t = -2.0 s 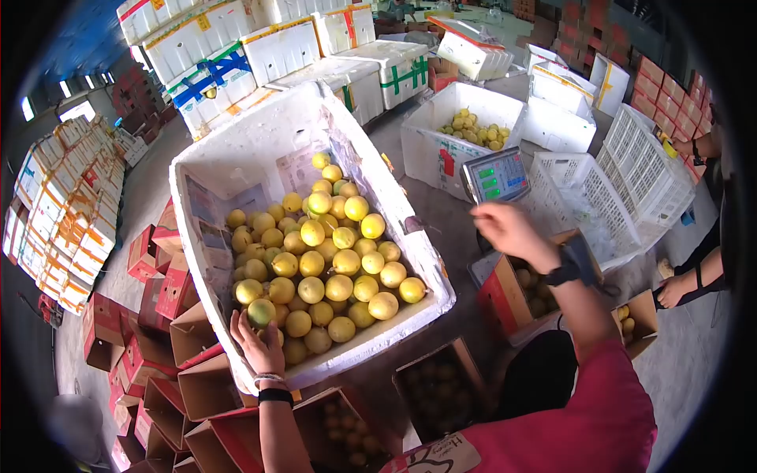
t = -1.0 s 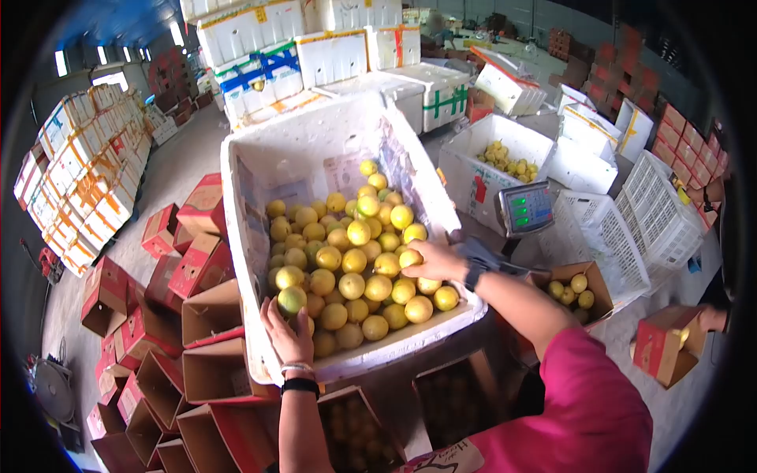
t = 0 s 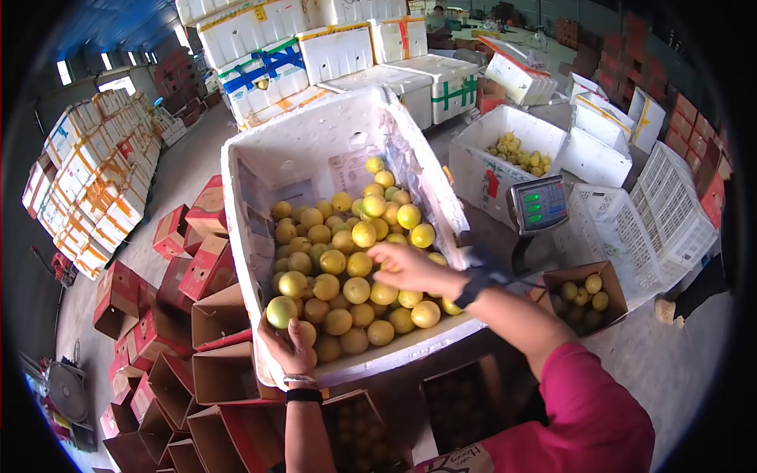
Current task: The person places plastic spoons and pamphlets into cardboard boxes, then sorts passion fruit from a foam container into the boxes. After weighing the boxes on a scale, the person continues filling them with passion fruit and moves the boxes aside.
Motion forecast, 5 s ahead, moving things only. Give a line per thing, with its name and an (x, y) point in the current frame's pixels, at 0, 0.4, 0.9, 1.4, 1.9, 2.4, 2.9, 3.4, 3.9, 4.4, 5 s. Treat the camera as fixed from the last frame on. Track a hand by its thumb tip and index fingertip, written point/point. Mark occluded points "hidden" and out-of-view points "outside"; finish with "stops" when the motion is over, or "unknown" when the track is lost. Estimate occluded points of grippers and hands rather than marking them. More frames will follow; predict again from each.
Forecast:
greenish passion fruit: (282, 312) (271, 320) (304, 316) hidden hidden hidden hidden hidden hidden hidden hidden
pair of yellow passion fruits: hidden hidden hidden (575, 291) (572, 292) (583, 357) hidden hidden hidden hidden hidden
pale yellow passion fruit: hidden hidden hidden hidden hidden hidden hidden hidden (500, 391) (551, 411) (593, 348)
left hand: (296, 320)/(269, 311) (278, 327)/(258, 318) (309, 321)/(288, 308) (369, 402)/(352, 397) (415, 438)/(404, 437) (443, 414)/(436, 405) (460, 415)/(457, 410) (460, 421)/(453, 420) (501, 402)/(498, 385) (548, 436)/(534, 393) (518, 437)/(521, 408)
right hand: (377, 272)/(372, 250) (360, 290)/(368, 276) (598, 258)/(601, 247) (580, 294)/(592, 273) (576, 309)/(582, 289) (591, 345)/(569, 335) (586, 306)/(583, 294) (559, 390)/(553, 372) (553, 378)/(551, 361) (550, 431)/(552, 389) (600, 353)/(589, 335)

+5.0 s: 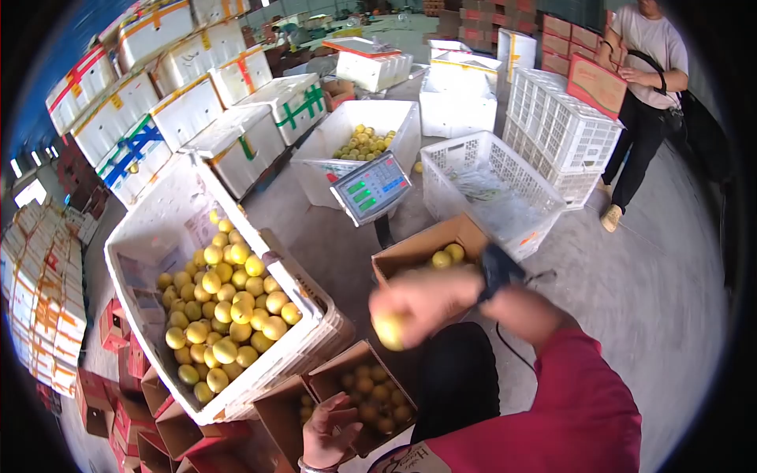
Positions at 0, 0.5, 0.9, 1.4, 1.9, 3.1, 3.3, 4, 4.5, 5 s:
pale yellow passion fruit: (392, 328) (445, 257) hidden hidden hidden hidden hidden hidden hidden hidden
pair of yellow passion fruits: hidden hidden hidden (394, 373) (361, 396) hidden hidden hidden hidden hidden
pair of yellow passion fruits: hidden hidden hidden hidden hidden hidden hidden (397, 409) (357, 458) (330, 422)
left hand: (360, 426)/(348, 398) (387, 361)/(382, 339) (413, 289)/(406, 272) (370, 372)/(392, 344) (356, 387)/(357, 375) (358, 395)/(358, 386) (362, 388)/(363, 378) (347, 403)/(379, 388) (335, 453)/(361, 431) (332, 455)/(326, 425)
right hand: (400, 332)/(383, 315) (439, 285)/(430, 263) (434, 276)/(436, 265) (416, 281)/(413, 263) (409, 289)/(398, 279) (444, 297)/(435, 289) (430, 319)/(429, 310) (388, 405)/(378, 384) (359, 469)/(347, 443) (355, 412)/(353, 384)

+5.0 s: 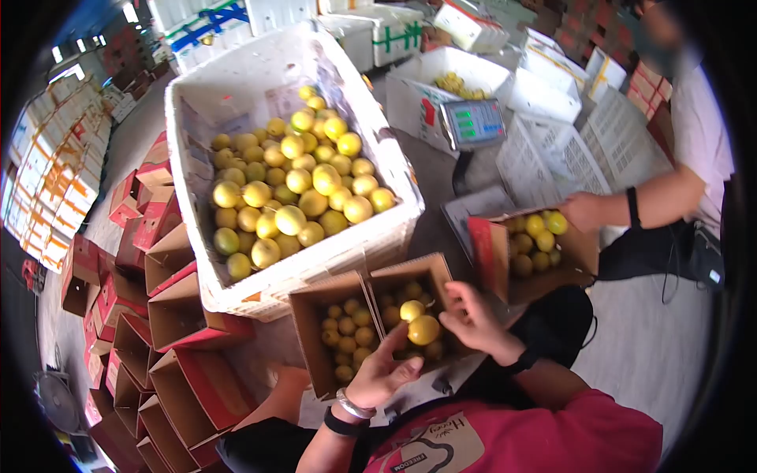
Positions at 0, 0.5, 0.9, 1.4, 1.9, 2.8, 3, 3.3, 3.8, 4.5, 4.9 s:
yellow-green passion fruit: hidden hidden hidden hidden hidden (479, 103) (466, 32) hidden hidden hidden hidden
handful of yellow passion fruits: hidden hidden hidden hidden hidden hidden hidden hidden (357, 176) (318, 133) (301, 220)
left hand: (416, 364)/(404, 328) (295, 248)/(258, 216) (308, 234)/(277, 206) (308, 228)/(273, 206) (309, 221)/(276, 207) (305, 229)/(275, 209) (301, 222)/(270, 203) (288, 223)/(300, 212) (311, 299)/(301, 273) (222, 284)/(211, 266) (258, 281)/(247, 261)
right hand: (439, 319)/(445, 287) (326, 209)/(313, 188) (310, 206)/(313, 194) (397, 300)/(402, 301) (384, 299)/(382, 297) (494, 128)/(491, 130) (435, 142)/(425, 132) (411, 232)/(399, 228) (355, 193)/(353, 172) (319, 153)/(313, 123) (309, 234)/(298, 205)

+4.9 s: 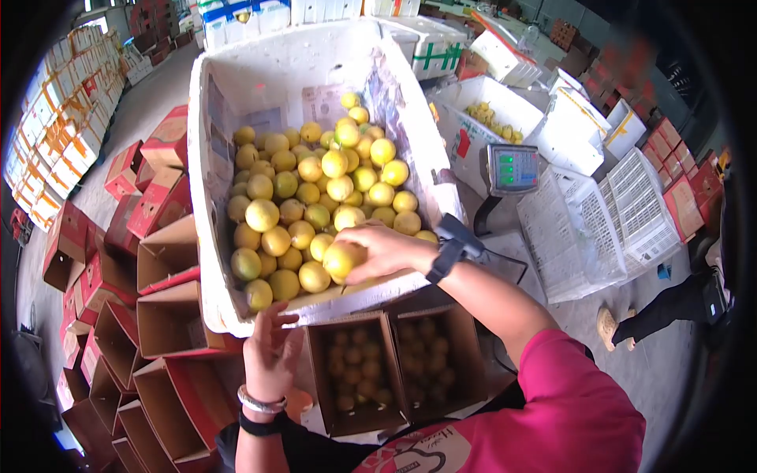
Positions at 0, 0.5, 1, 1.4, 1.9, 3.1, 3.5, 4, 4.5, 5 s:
red cardboard box with large passion fruit: (438, 358) (438, 358) (438, 358) (433, 358) (523, 309) (537, 258) stops
handful of yellow passion fruits: (344, 259) (346, 247) (448, 371) hidden hidden hidden hidden hidden hidden hidden
yellow passion fruit: hidden hidden hidden hidden hidden (323, 376) (342, 391) (338, 406) (335, 420) (316, 397)
yellow passion fruit: hidden hidden hidden hidden hidden (344, 268) (351, 288) (335, 347) (316, 381) (297, 356)
left hand: (295, 332)/(282, 304) (298, 328)/(290, 306) (343, 346)/(338, 326) (433, 424)/(431, 419) (495, 357)/(509, 331) (296, 350)/(325, 344) (320, 367)/(342, 330) (308, 358)/(349, 347) (296, 394)/(317, 366) (277, 372)/(308, 345)
right hand: (352, 277)/(342, 240) (351, 268)/(350, 237) (482, 324)/(492, 292) (475, 367)/(477, 366) (562, 323)/(557, 318) (338, 287)/(347, 256) (354, 291)/(340, 284) (353, 289)/(362, 284) (377, 178)/(383, 178) (340, 186)/(340, 168)

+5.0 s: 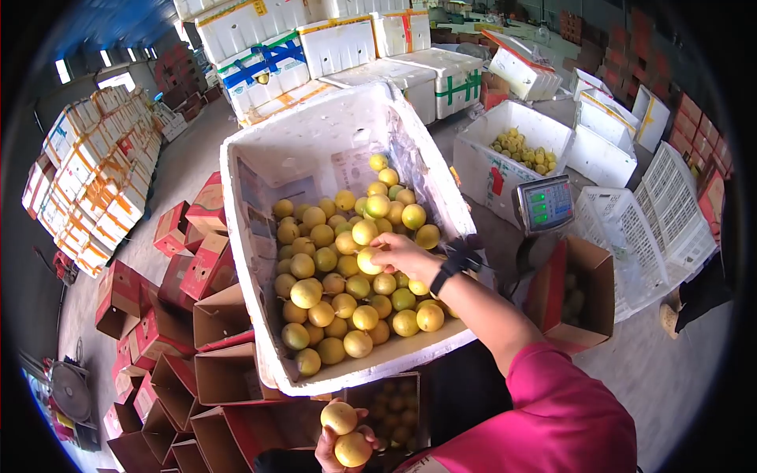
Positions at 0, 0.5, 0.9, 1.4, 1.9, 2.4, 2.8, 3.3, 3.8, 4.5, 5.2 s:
red cardboard box with large passion fruit: (571, 293) (571, 293) (571, 293) (571, 293) (571, 293) (571, 293) (571, 293) (571, 293) (571, 293) (583, 297) (605, 415)
yellow passion fruit: (352, 449) (394, 447) (375, 449) (405, 454) (414, 470) (450, 435) (507, 389) hidden hidden hidden hidden
yellow passion fruit: (338, 417) (375, 417) (353, 421) (387, 422) (398, 435) (430, 407) (496, 359) hidden hidden hidden hidden
yellow passion fruit: (370, 260) (417, 401) (388, 403) (428, 408) (441, 426) hidden hidden hidden hidden hidden hidden
yellow passion fruit: hidden hidden (385, 285) (598, 263) hidden hidden hidden hidden hidden hidden hidden
left hand: (321, 430)/(348, 408) (350, 425)/(388, 396) (324, 426)/(361, 400) (358, 423)/(403, 403) (364, 440)/(415, 417) (424, 421)/(420, 395) (436, 426)/(425, 386) (301, 395)/(290, 377) (309, 375)/(304, 362) (418, 396)/(416, 383) (454, 439)/(434, 442)
right hand: (373, 262)/(373, 243) (423, 392)/(403, 364) (390, 311)/(378, 287) (591, 275)/(599, 242) (455, 440)/(437, 409) (451, 405)/(437, 388) (516, 346)/(486, 347) (432, 214)/(429, 198) (409, 269)/(403, 257) (606, 298)/(608, 300) (628, 429)/(630, 428)

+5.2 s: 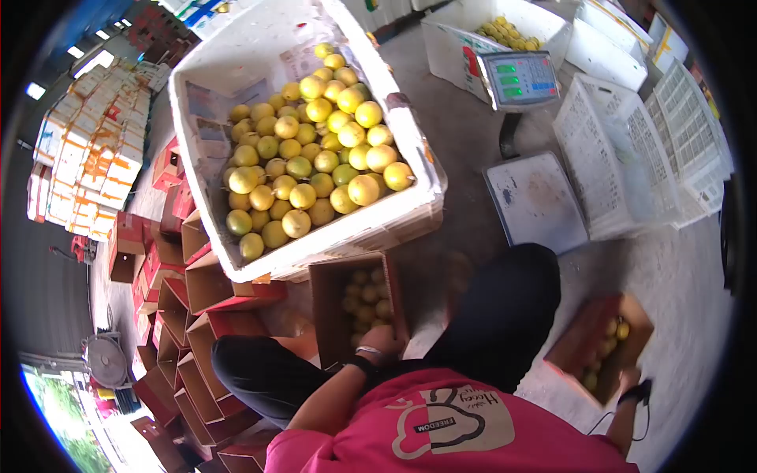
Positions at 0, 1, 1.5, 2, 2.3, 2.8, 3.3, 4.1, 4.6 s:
red cardboard box with small passion fruit: (357, 307) (401, 285) (401, 285) (401, 285) (401, 285) (401, 285) (401, 285) (401, 285) hidden
empty red cardboard box: (219, 355) (196, 363) (203, 361) (175, 399) (205, 396) (272, 371) (302, 341) (270, 347) hidden
empty red cardboard box: (225, 284) (225, 284) (226, 285) (218, 316) (307, 327) (356, 333) (394, 308) (394, 308) hidden
left hand: (407, 338)/(391, 340) (223, 364)/(220, 367) (224, 372)/(223, 368) (190, 423)/(187, 419) (250, 394)/(246, 387) (335, 371)/(316, 360) (365, 339)/(357, 326) (155, 291)/(156, 286) unknown
right hand: (623, 374)/(625, 374) (327, 319)/(326, 310) (229, 311)/(230, 308) (216, 386)/(214, 382) (279, 411)/(283, 407) (325, 409)/(331, 399) (360, 354)/(366, 338) (435, 139)/(444, 130) unknown

